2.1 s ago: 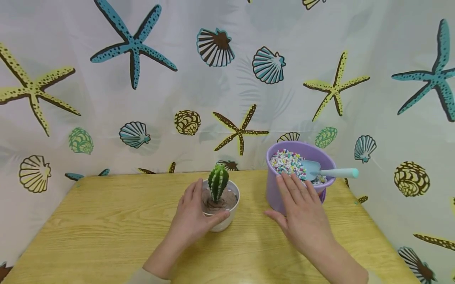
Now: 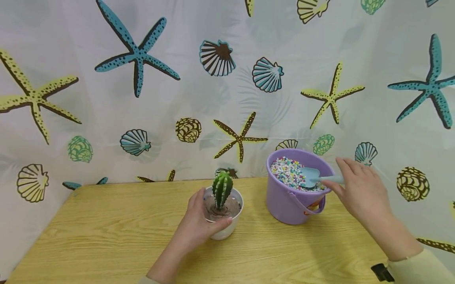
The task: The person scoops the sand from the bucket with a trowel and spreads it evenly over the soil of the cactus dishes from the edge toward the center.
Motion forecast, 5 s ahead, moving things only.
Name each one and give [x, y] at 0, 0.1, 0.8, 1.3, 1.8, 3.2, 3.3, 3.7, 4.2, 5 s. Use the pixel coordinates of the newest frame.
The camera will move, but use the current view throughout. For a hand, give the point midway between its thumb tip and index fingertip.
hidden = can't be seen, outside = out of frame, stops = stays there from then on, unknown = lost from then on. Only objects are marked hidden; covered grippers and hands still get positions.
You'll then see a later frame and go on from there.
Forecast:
light blue plastic trowel: [323, 179] [323, 178] [323, 179] [323, 180] [323, 180] [331, 174] [328, 174] [323, 178] [319, 180] [311, 178]
right hand: [308, 167] [309, 167] [311, 173] [310, 177] [309, 177] [318, 169] [317, 169] [312, 172] [307, 173] [295, 175]

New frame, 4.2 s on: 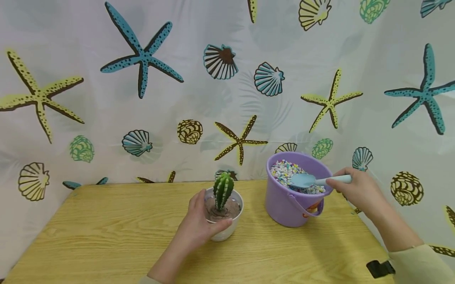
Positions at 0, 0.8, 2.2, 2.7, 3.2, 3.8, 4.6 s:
light blue plastic trowel: [319, 181] [310, 180] [307, 177] [311, 177] [314, 175] [316, 177] [314, 180]
right hand: [307, 176] [295, 177] [294, 174] [297, 175] [301, 174] [304, 177] [303, 179]

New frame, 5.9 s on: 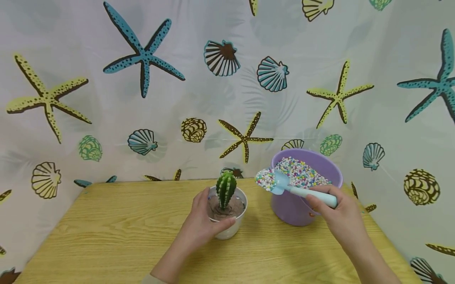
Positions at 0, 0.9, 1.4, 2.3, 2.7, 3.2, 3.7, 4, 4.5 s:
light blue plastic trowel: [295, 190] [277, 197] [272, 200] [267, 202] stops
right hand: [287, 188] [271, 194] [265, 196] [259, 198] stops

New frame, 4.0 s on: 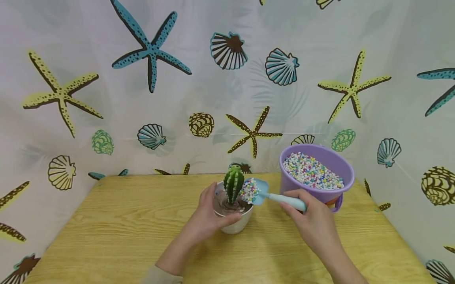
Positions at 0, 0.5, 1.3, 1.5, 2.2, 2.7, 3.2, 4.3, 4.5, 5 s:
white pot with cactus: [233, 207] [234, 207] [236, 208] [236, 208] [237, 208] [238, 208] [240, 208] [242, 210] stops
left hand: [216, 192] [216, 192] [218, 193] [219, 193] [219, 193] [220, 193] [222, 194] [223, 194] stops

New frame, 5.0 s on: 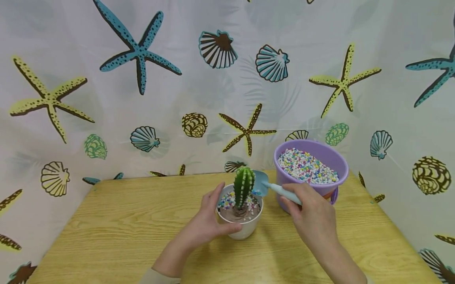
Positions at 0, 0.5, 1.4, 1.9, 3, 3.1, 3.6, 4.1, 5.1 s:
light blue plastic trowel: [273, 187] [273, 187] [272, 187] [272, 185] [286, 177] [289, 176] [309, 169] [325, 166] [340, 168]
right hand: [265, 189] [264, 188] [263, 189] [264, 188] [280, 181] [283, 180] [301, 171] [315, 167] [328, 167]

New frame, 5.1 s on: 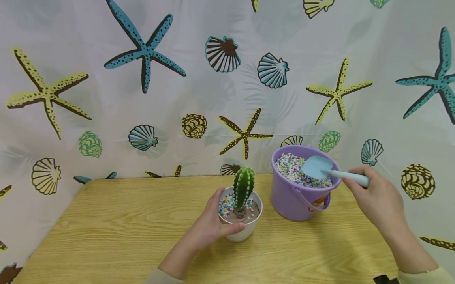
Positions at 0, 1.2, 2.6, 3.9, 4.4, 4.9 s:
light blue plastic trowel: [334, 173] [335, 177] [325, 175] [316, 169] stops
right hand: [322, 171] [320, 172] [311, 172] [302, 167] stops

